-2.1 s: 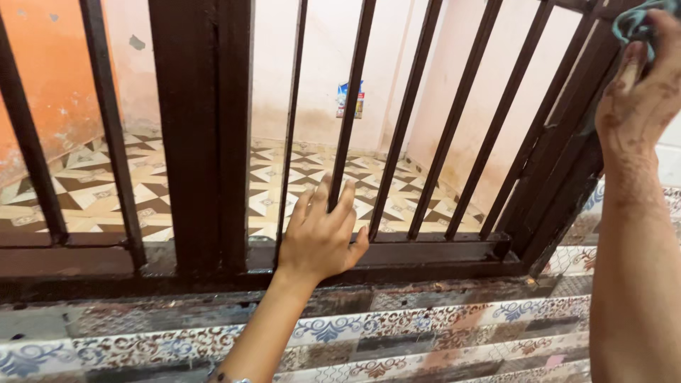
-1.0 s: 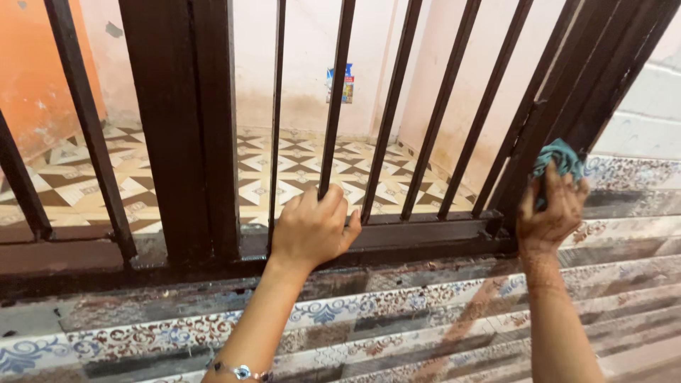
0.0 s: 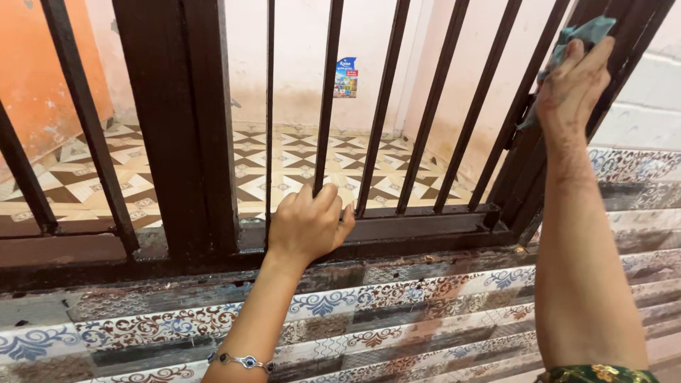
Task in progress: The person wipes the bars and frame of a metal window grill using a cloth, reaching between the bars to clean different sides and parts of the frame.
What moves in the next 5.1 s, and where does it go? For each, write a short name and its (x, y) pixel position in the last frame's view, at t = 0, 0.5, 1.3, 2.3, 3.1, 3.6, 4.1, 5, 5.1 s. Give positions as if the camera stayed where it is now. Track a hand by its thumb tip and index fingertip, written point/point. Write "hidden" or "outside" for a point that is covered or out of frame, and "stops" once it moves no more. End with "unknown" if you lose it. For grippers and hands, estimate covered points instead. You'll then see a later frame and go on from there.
teal cleaning cloth: (580, 38) (535, 117) (501, 192) (498, 211) (528, 46) (501, 99) (482, 149) (482, 157) (501, 82)
right hand: (577, 42)/(589, 37) (531, 119)/(544, 120) (506, 188)/(502, 191) (487, 217)/(505, 208) (519, 45)/(522, 50) (496, 91)/(491, 107) (477, 140)/(476, 156) (480, 159)/(505, 135) (497, 86)/(527, 63)

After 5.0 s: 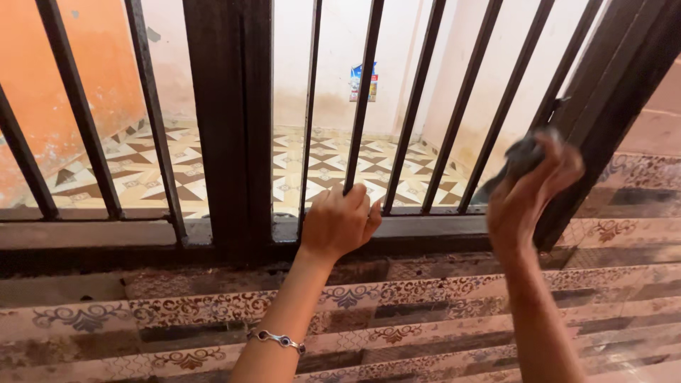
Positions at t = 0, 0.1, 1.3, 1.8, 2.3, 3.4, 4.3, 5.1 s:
teal cleaning cloth: (521, 157) (543, 83) (490, 133) (478, 166) (519, 120) (466, 99) (438, 171) (425, 40)
right hand: (519, 159)/(546, 135) (538, 87)/(571, 64) (491, 130)/(477, 147) (475, 163)/(465, 177) (506, 122)/(533, 113) (458, 93)/(445, 113) (431, 167)/(426, 178) (421, 57)/(429, 51)

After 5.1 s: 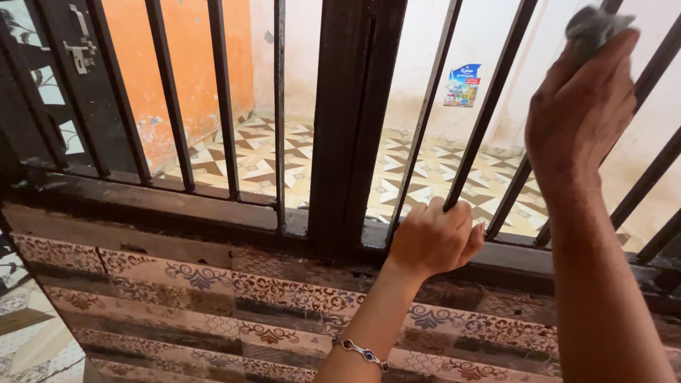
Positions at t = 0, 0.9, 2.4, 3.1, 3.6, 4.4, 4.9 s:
teal cleaning cloth: (594, 32) (522, 167) (523, 57) (473, 183) (465, 237) outside (460, 34)
left hand: (480, 224)/(452, 229) (481, 229)/(455, 231) (430, 183)/(420, 187) (437, 196)/(428, 188) (434, 266)/(443, 228) (537, 10)/outside (460, 65)/(452, 30)
right hand: (582, 54)/(596, 46) (506, 167)/(517, 172) (508, 58)/(513, 58) (457, 183)/(470, 184) (473, 252)/(480, 219) (464, 141)/(518, 109) (479, 147)/(487, 134)

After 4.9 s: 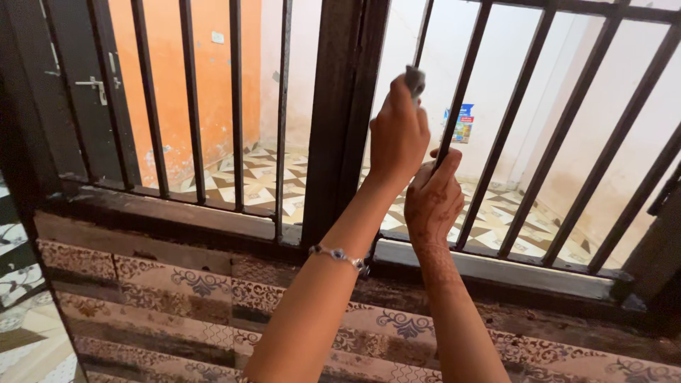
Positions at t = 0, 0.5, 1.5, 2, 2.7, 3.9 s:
teal cleaning cloth: (413, 82) (402, 135) (371, 270) (364, 244) (360, 26) (333, 176)
left hand: (415, 104)/(407, 79) (407, 152)/(398, 121) (373, 288)/(370, 250) (366, 257)/(367, 250) (375, 19)/outside (363, 203)/(359, 159)
right hand: (433, 164)/(438, 154) (431, 166)/(433, 162) (434, 172)/(431, 168) (432, 169)/(427, 172) (434, 172)/(430, 173) (428, 165)/(450, 157)

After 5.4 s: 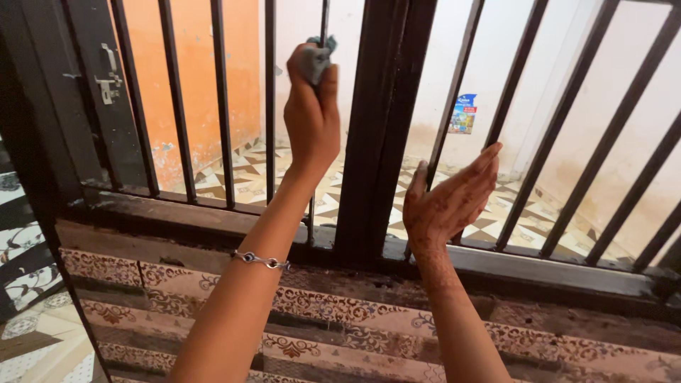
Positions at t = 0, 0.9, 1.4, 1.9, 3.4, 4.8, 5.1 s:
teal cleaning cloth: (315, 60) (305, 76) (302, 124) (301, 159) outside (271, 117) (269, 131)
left hand: (332, 67)/(312, 42) (324, 65)/(324, 100) (325, 118)/(324, 145) (322, 161)/(319, 184) outside/(255, 2) (273, 100)/(279, 125) (272, 118)/(280, 141)
right hand: (426, 161)/(499, 144) (424, 163)/(493, 143) (421, 164)/(491, 145) (421, 166)/(492, 147) (389, 178)/(373, 141) (345, 161)/(350, 120) (345, 168)/(344, 128)

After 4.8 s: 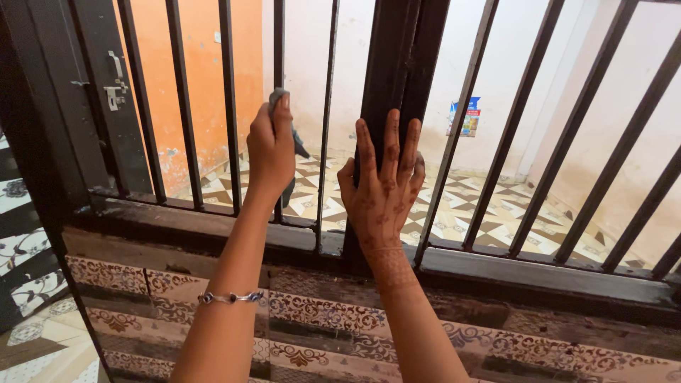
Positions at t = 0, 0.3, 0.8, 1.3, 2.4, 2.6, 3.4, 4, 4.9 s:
teal cleaning cloth: (283, 117) (281, 131) (282, 178) (248, 174) (241, 82) (240, 97) (241, 157) (242, 185) (191, 63)
left hand: (286, 99)/(290, 125) (284, 118)/(290, 141) (283, 172)/(286, 177) (248, 189)/(236, 167) (229, 33)/(235, 71) (230, 48)/(241, 85) (233, 119)/(244, 149) (235, 155)/(243, 175) outside/(181, 10)
right hand: (356, 162)/(363, 119) (356, 169)/(357, 127) (355, 170)/(355, 130) (355, 175)/(351, 138) (352, 178)/(347, 151) (352, 180)/(347, 151) (351, 180)/(346, 152) stops

